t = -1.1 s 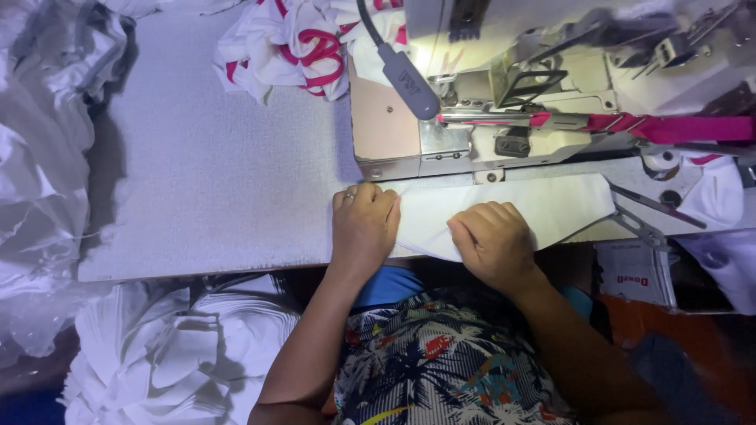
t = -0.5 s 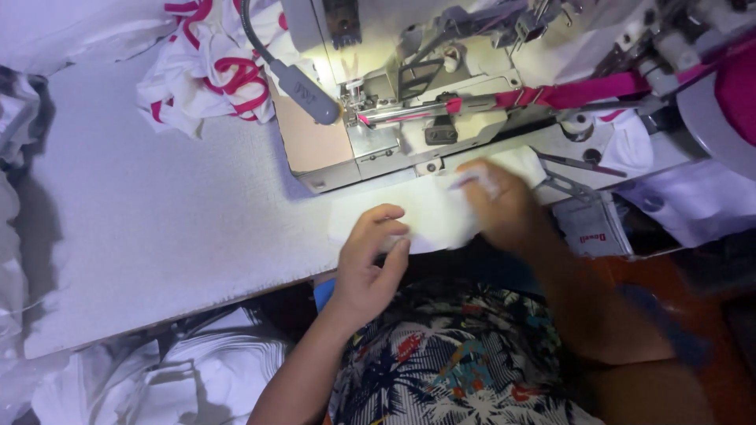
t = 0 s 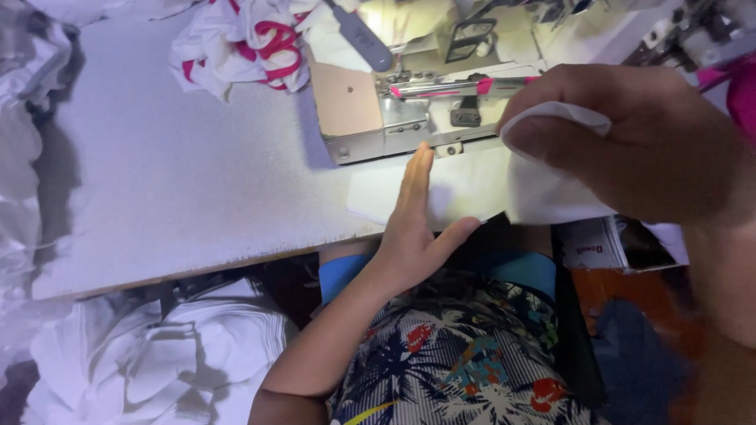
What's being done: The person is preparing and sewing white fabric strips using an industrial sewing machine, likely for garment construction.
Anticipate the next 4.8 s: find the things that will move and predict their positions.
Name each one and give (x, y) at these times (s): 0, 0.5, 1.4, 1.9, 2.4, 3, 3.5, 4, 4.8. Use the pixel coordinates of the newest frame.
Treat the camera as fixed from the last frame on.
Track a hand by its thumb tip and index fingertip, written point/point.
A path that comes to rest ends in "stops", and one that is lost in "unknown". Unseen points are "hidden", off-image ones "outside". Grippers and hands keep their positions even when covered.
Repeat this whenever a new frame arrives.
white fabric strip: (549, 183) (529, 209) (482, 184) (432, 180) (450, 200) (421, 207) (405, 186) (423, 227) (410, 200)
left hand: (472, 221)/(429, 151) (456, 254)/(437, 181) (348, 217)/(350, 208) (332, 108)/(335, 121) (410, 196)/(416, 165) (414, 175)/(412, 182) (412, 150)/(406, 161) (375, 186)/(362, 174) (329, 165)/(333, 168)
right hand: (526, 134)/(513, 125) (514, 149)/(500, 145) (572, 127)/(567, 110) (517, 191)/(513, 179) (458, 158)/(450, 152) (436, 177)/(421, 175) (409, 195)/(399, 177) (462, 206)/(445, 201) (473, 188)/(471, 190)

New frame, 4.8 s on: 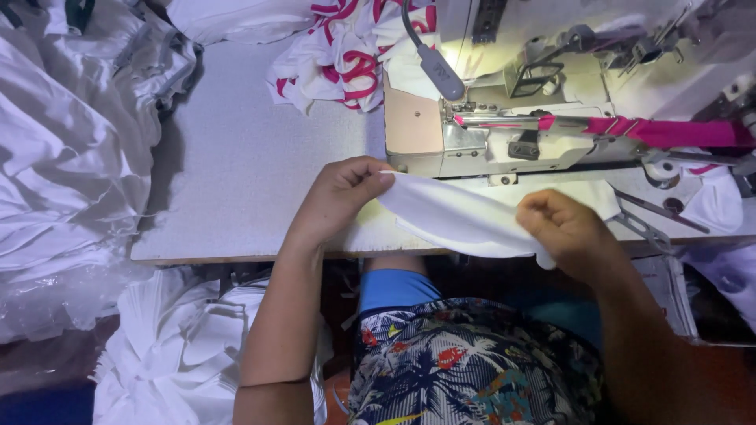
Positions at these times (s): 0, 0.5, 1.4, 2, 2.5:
white fabric strip: (458, 220) (434, 200) (449, 213) (452, 206) (452, 213)
left hand: (390, 177)/(393, 181) (437, 110)/(428, 119) (475, 143)/(461, 116) (488, 153)/(467, 118) (493, 153)/(467, 117)
right hand: (521, 217)/(520, 219) (460, 244)/(454, 246) (460, 258)/(439, 260) (464, 251)/(441, 259) (463, 259)/(441, 259)

